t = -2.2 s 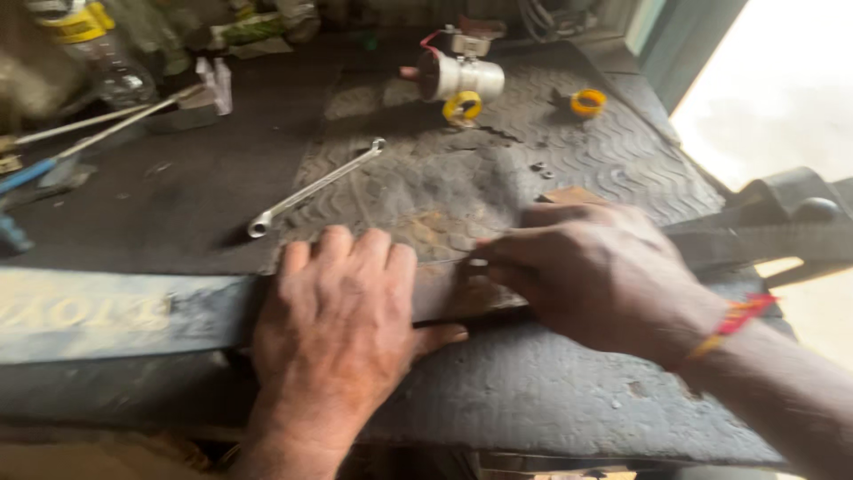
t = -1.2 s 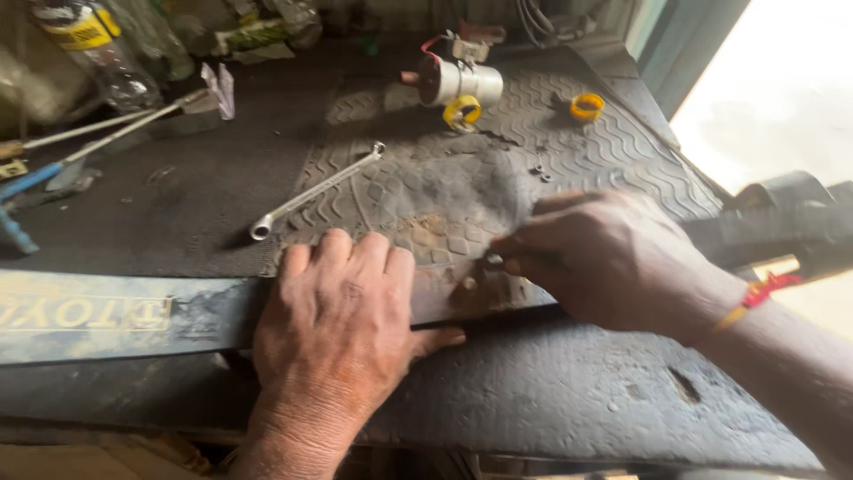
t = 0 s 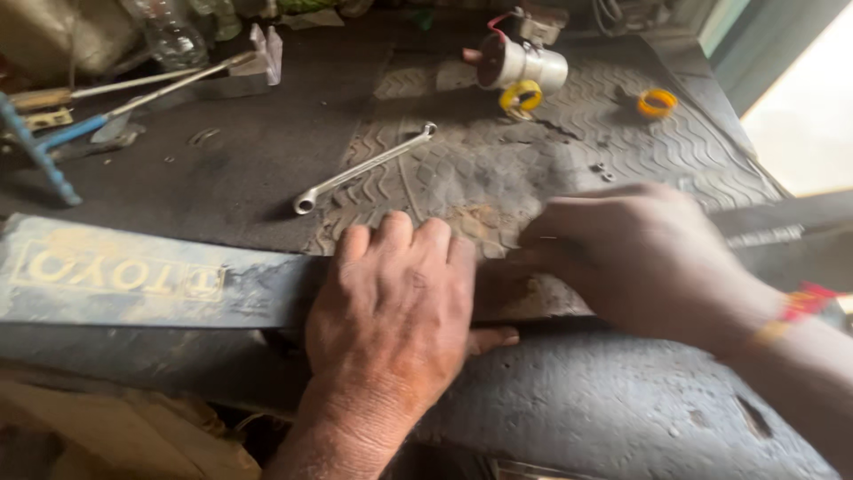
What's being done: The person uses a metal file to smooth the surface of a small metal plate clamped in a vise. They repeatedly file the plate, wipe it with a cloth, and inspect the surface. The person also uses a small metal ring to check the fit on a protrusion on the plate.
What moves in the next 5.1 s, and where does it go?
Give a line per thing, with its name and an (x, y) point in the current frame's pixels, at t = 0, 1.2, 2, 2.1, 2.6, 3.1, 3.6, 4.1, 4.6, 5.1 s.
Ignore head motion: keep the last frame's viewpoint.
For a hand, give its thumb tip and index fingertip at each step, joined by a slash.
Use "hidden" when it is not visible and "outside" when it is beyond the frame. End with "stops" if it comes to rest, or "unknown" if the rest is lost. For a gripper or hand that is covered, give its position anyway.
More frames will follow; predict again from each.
black TOYO leaf spring: (496, 287) (519, 288) (515, 283) (516, 283) (544, 286) stops
flat metal file blade: (760, 243) (818, 283) (599, 279) (627, 295) outside outside outside outside outside outside
dirty brown cloth rag: hidden hidden hidden hidden (431, 253) (606, 270) (481, 315) (540, 274) (550, 284) (546, 289)
left hand: (476, 294)/(438, 277) (502, 337)/(432, 266) (499, 342)/(423, 272) (497, 340)/(420, 271) (428, 301)/(419, 229) (540, 266)/(550, 289) (455, 302)/(448, 314) (547, 332)/(521, 294) (541, 292)/(535, 263) (567, 305)/(511, 273)
right hand: (517, 261)/(516, 246) (564, 286)/(562, 271) (619, 281)/(614, 272) (644, 299)/(639, 288) (659, 367)/(671, 343) (660, 361)/(673, 347) (681, 372)/(692, 358) (685, 378)/(704, 360) (710, 369)/(731, 354) (699, 380)/(714, 365)

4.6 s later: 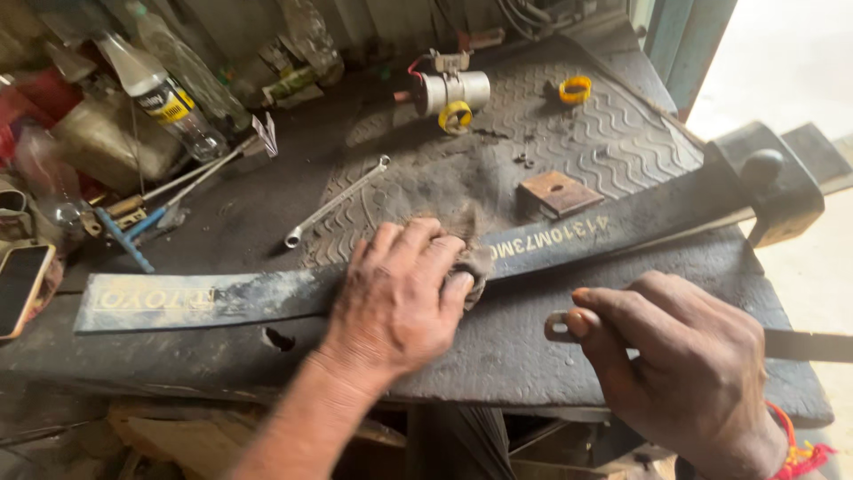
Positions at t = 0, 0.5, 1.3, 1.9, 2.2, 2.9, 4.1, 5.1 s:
black TOYO leaf spring: (446, 269) (446, 269) (446, 269) (417, 276) (393, 274) (416, 270) (405, 270) (398, 269)
flat metal file blade: (786, 345) (772, 347) (751, 342) (737, 333) (663, 298) (627, 257) (601, 262) (570, 312)
dirty brown cloth rag: (467, 269) (461, 273) (266, 287) (219, 356) (220, 353) (272, 342) stops
left hand: (459, 277)/(452, 254) (481, 283)/(431, 265) (281, 287)/(248, 292) (146, 320)/(151, 310) (158, 304)/(180, 271) (217, 297)/(231, 268) (215, 301)/(224, 266) (221, 294)/(232, 263)
right hand: (571, 313)/(584, 298) (566, 325)/(575, 310) (558, 326)/(549, 286) (551, 327)/(526, 276) (500, 303)/(481, 261) (480, 294)/(458, 280) (459, 300)/(430, 286) (428, 306)/(411, 285)

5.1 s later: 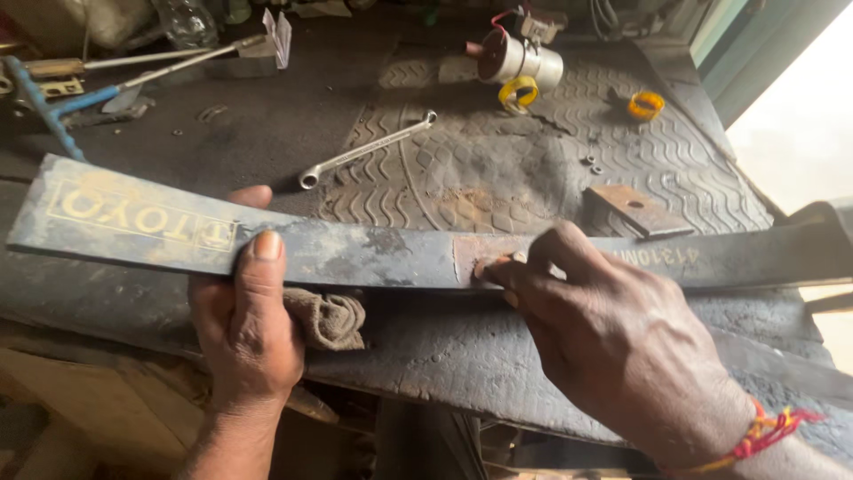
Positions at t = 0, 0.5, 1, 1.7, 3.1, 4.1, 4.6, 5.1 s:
black TOYO leaf spring: (490, 257) (491, 255) (505, 264) (490, 253) (501, 256) (498, 260) (507, 263) (512, 265)
flat metal file blade: (746, 357) (743, 367) (753, 404) (724, 375) (747, 411) (743, 423) stops
left hand: (263, 242)/(272, 202) (264, 246)/(267, 207) (270, 248)/(281, 213) (270, 245)/(278, 214) (272, 244)/(287, 213) (260, 252)/(277, 224) (262, 248)/(273, 220) (261, 248)/(271, 217)
right hand: (525, 308)/(504, 280) (522, 316)/(503, 293) (514, 312)/(496, 279) (515, 311)/(488, 277) (504, 307)/(477, 273) (501, 303)/(476, 270) (515, 317)/(489, 280) (516, 316)/(493, 276)

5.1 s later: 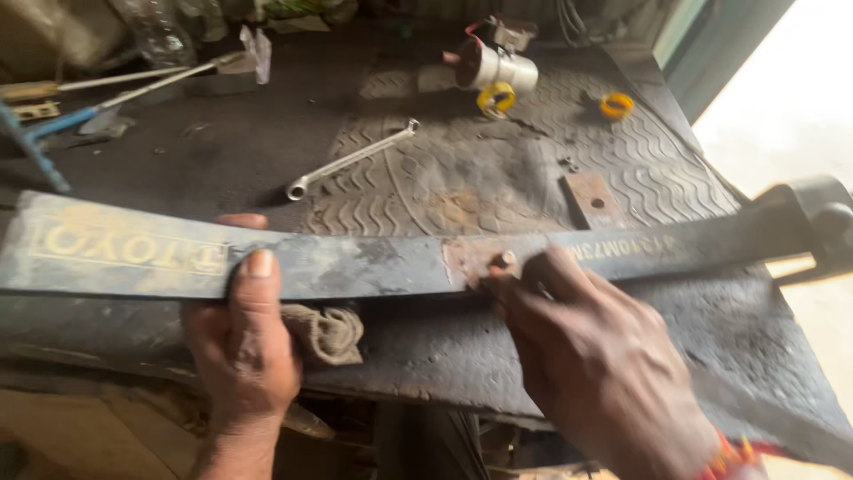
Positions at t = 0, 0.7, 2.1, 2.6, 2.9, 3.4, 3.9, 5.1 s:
black TOYO leaf spring: (503, 260) (494, 266) (481, 267) (486, 275) (488, 282) (496, 259) stops
flat metal file blade: (726, 397) (782, 380) (549, 293) (548, 317) (549, 322) (738, 370) (755, 365) (786, 364)
dirty brown cloth rag: (325, 333) (331, 345) hidden hidden hidden (380, 337) (539, 227) (501, 241)
left hand: (254, 254)/(261, 224) (287, 263)/(279, 231) (481, 291)/(426, 232) (477, 297)/(419, 231) (477, 298)/(422, 235) (385, 343)/(364, 313) (540, 257)/(533, 214) (492, 241)/(495, 212)
right hand: (508, 310)/(484, 272) (547, 294)/(530, 260) (582, 329)/(573, 278) (564, 328)/(564, 289) (562, 334)/(563, 287) (567, 337)/(559, 282) (580, 321)/(569, 281) (602, 331)/(597, 285)

